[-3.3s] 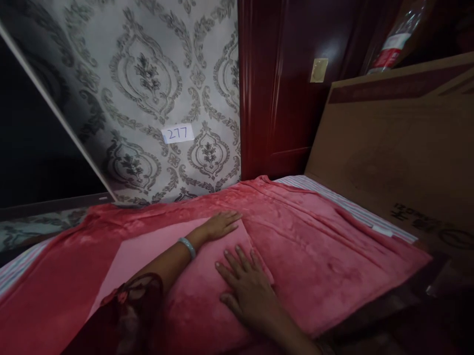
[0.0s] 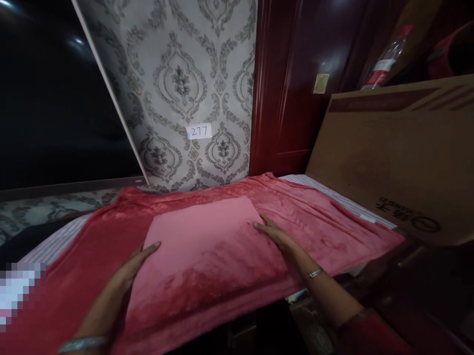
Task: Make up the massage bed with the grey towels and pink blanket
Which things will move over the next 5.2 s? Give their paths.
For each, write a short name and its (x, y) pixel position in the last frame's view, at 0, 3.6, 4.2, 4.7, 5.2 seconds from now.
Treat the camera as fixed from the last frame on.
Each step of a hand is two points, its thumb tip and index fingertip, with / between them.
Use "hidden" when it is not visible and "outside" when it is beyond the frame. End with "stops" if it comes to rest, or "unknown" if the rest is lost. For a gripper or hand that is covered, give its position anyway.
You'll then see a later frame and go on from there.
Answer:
folded pink fleece blanket: (204, 251) (267, 222) hidden hidden hidden
left hand: (165, 243)/(158, 235) (240, 185)/(230, 166) outside outside outside
right hand: (254, 223)/(252, 213) (326, 200)/(328, 174) unknown

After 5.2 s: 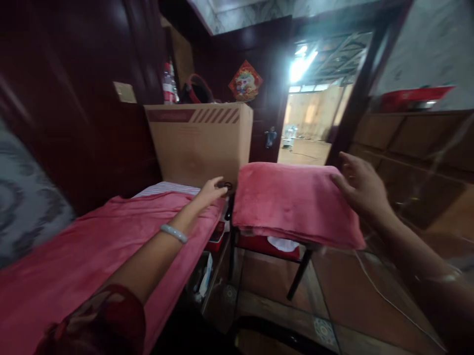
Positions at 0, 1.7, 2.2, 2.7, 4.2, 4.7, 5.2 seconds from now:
large pink plush blanket: (74, 261) (82, 310) (81, 313) (86, 308) (88, 308) (85, 299) (83, 305)
left hand: (227, 186)/(223, 174) (36, 325)/(31, 311) (38, 329)/(36, 307) (37, 331)/(33, 312) (30, 320)/(24, 310) (29, 319)/(26, 307) (42, 312)/(43, 301)
right hand: (322, 173)/(329, 155) (110, 210)/(115, 212) (131, 198)/(133, 191) (150, 194)/(151, 193) (188, 198)/(192, 200) (206, 196)/(209, 196) (207, 201)/(213, 200)

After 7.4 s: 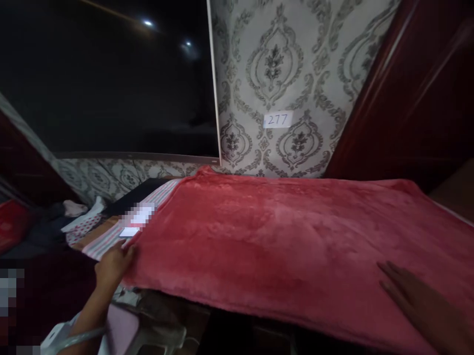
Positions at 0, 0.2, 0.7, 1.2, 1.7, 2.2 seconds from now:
large pink plush blanket: (285, 242) (278, 242) (275, 236) (269, 229) (268, 226) (268, 222)
left hand: (132, 244)/(124, 242) (133, 242)/(128, 239) (213, 205)/(214, 205) (213, 200)/(212, 203) (209, 194)/(209, 197) (210, 195)/(211, 199)

